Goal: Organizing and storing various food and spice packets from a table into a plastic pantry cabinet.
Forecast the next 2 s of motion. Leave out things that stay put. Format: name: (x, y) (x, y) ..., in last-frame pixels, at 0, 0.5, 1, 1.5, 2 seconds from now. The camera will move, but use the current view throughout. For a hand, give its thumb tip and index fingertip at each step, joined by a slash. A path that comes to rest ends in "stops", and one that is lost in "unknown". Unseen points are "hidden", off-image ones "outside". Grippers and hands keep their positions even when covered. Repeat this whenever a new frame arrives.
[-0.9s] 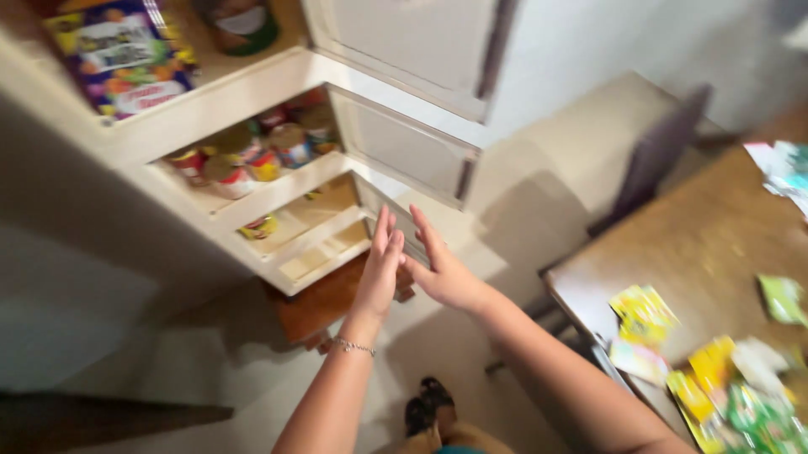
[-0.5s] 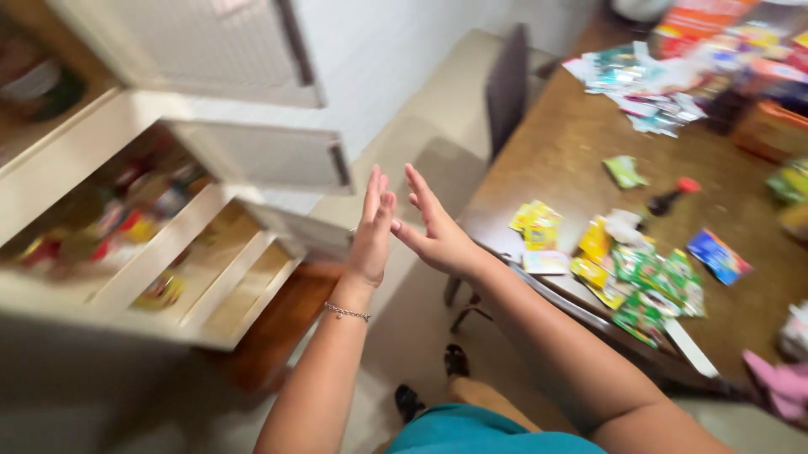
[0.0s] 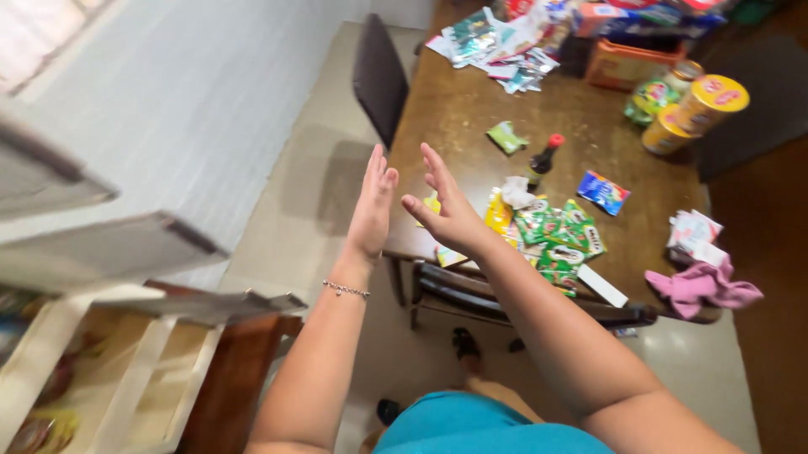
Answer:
yellow-orange seasoning packet: (497, 214) (497, 214) (494, 209) (490, 203) (487, 197)
left hand: (388, 172)/(377, 148) (494, 129)/(480, 116) (538, 137)/(530, 132) (511, 184)/(501, 174) (485, 215)/(470, 204)
right hand: (405, 202)/(426, 147) (494, 152)/(515, 112) (536, 158)/(546, 134) (524, 198)/(528, 187) (505, 214)/(512, 193)

